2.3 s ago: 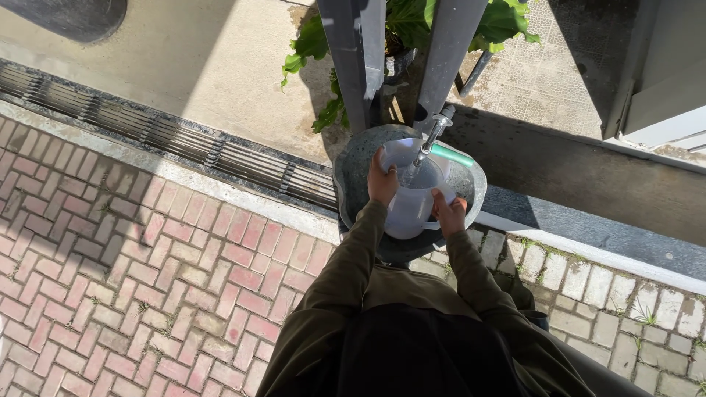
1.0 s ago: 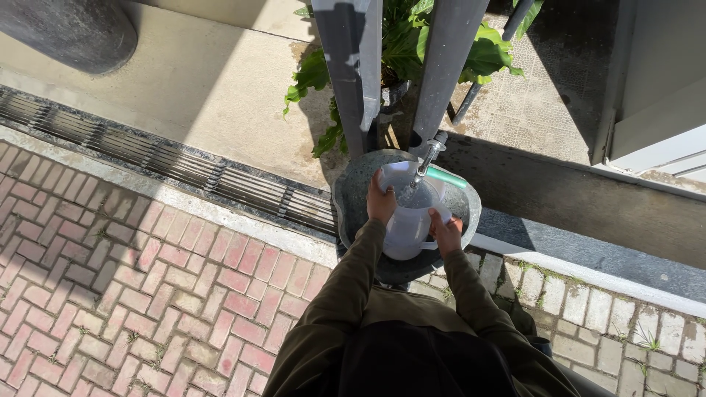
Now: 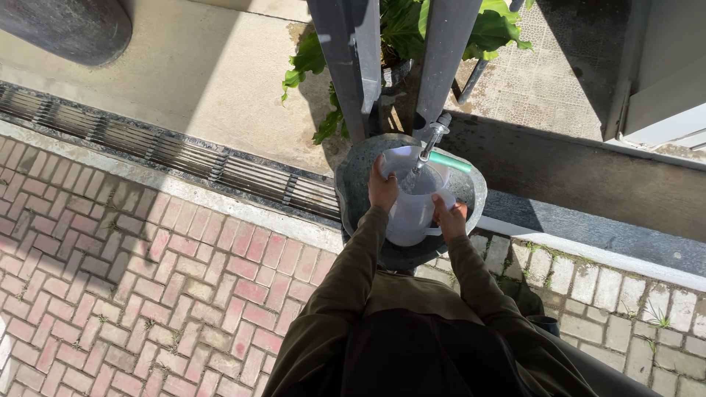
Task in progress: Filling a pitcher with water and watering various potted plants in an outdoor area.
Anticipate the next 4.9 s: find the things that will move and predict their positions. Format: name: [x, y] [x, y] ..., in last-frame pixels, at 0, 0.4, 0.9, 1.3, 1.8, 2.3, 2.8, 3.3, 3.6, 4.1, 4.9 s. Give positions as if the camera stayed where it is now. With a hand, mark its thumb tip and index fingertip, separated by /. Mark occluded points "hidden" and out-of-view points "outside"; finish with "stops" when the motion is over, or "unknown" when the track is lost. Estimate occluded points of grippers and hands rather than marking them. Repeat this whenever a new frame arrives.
translucent plastic pitcher: [413, 198] [414, 201] [413, 202] [416, 198] [416, 196] [417, 196] [415, 195] [413, 200] [431, 206] [468, 258] [185, 169]
green tap lever: [450, 162] [450, 162] [450, 162] [451, 146] [450, 136] [447, 137] [446, 138] [440, 136] [444, 140] [402, 190] hidden
left hand: [392, 171]/[381, 154] [414, 165]/[413, 148] [426, 158]/[436, 153] [423, 142]/[435, 139] [426, 137]/[435, 126] [424, 138]/[434, 126] [423, 139]/[431, 128] [420, 136]/[430, 126] [416, 141]/[441, 135] [420, 179]/[431, 162] [102, 166]/[142, 129]
right hand: [433, 194]/[437, 217] [431, 194]/[435, 218] [432, 195]/[432, 215] [432, 193]/[434, 213] [432, 194]/[435, 213] [433, 194]/[438, 213] [433, 190]/[438, 211] [422, 205]/[430, 226] [443, 230]/[454, 251] [491, 301]/[494, 297] [245, 194]/[262, 201]

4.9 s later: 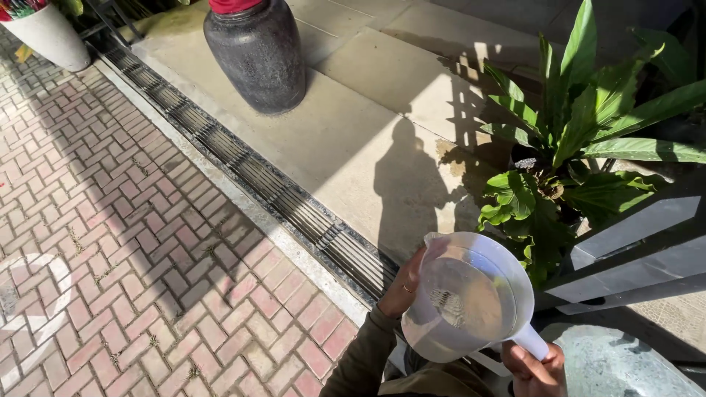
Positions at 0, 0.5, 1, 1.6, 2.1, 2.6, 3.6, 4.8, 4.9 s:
translucent plastic pitcher: [468, 298] [374, 134] [349, 32] outside outside outside outside outside outside
left hand: [420, 275]/[443, 240] [357, 136]/[340, 94] [330, 12]/[322, 3] outside outside outside outside outside outside
right hand: [511, 349]/[536, 370] [410, 171]/[428, 173] [380, 61]/[389, 65] outside outside outside outside outside outside

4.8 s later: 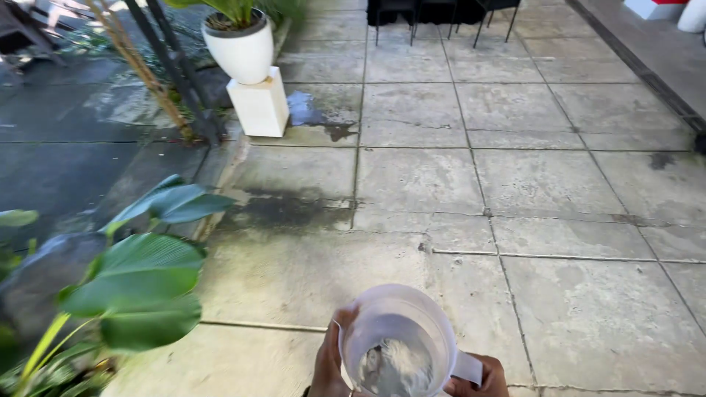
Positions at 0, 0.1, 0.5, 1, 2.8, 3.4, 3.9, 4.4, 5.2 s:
translucent plastic pitcher: [397, 342] [390, 289] [383, 144] [383, 60] outside outside outside outside outside
left hand: [377, 391]/[360, 314] [374, 312]/[358, 253] [369, 138]/[358, 119] [369, 45]/[366, 36] outside outside outside outside outside
right hand: [444, 380]/[446, 375] [429, 325]/[436, 323] [410, 169]/[418, 174] [401, 84]/[405, 88] unknown

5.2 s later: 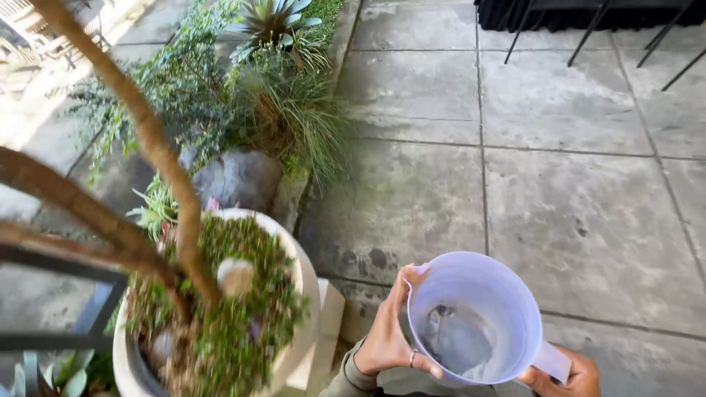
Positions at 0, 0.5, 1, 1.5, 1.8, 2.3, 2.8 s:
translucent plastic pitcher: [473, 319] [424, 88] outside outside outside outside outside
left hand: [432, 377]/[417, 268] [410, 64]/[394, 54] outside outside outside outside outside
right hand: [515, 370]/[539, 384] [456, 126]/[465, 132] [433, 28]/[439, 35] outside outside outside outside

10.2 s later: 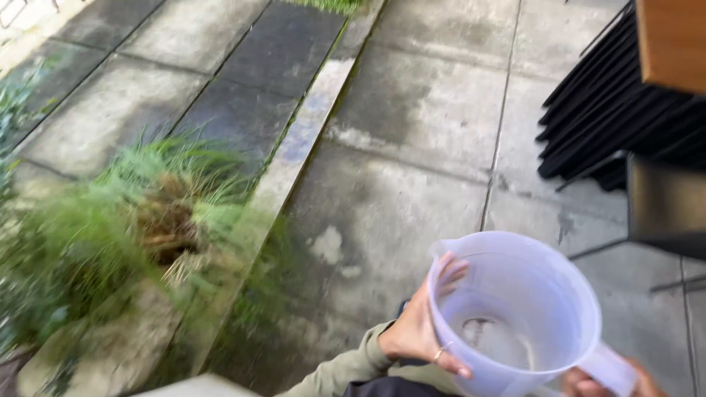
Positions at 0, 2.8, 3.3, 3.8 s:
translucent plastic pitcher: [513, 312] hidden outside outside
left hand: [459, 376]/[449, 257] outside outside outside

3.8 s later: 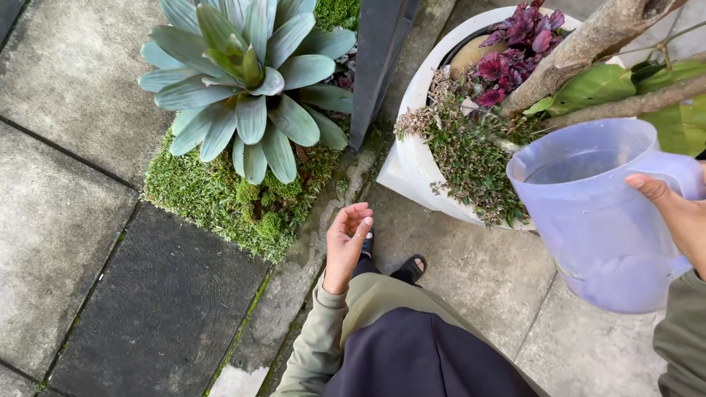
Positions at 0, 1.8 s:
translucent plastic pitcher: [601, 213] [689, 225]
left hand: [369, 220]/[366, 206] [388, 230]/[384, 216]
right hand: [638, 170]/[679, 185] outside

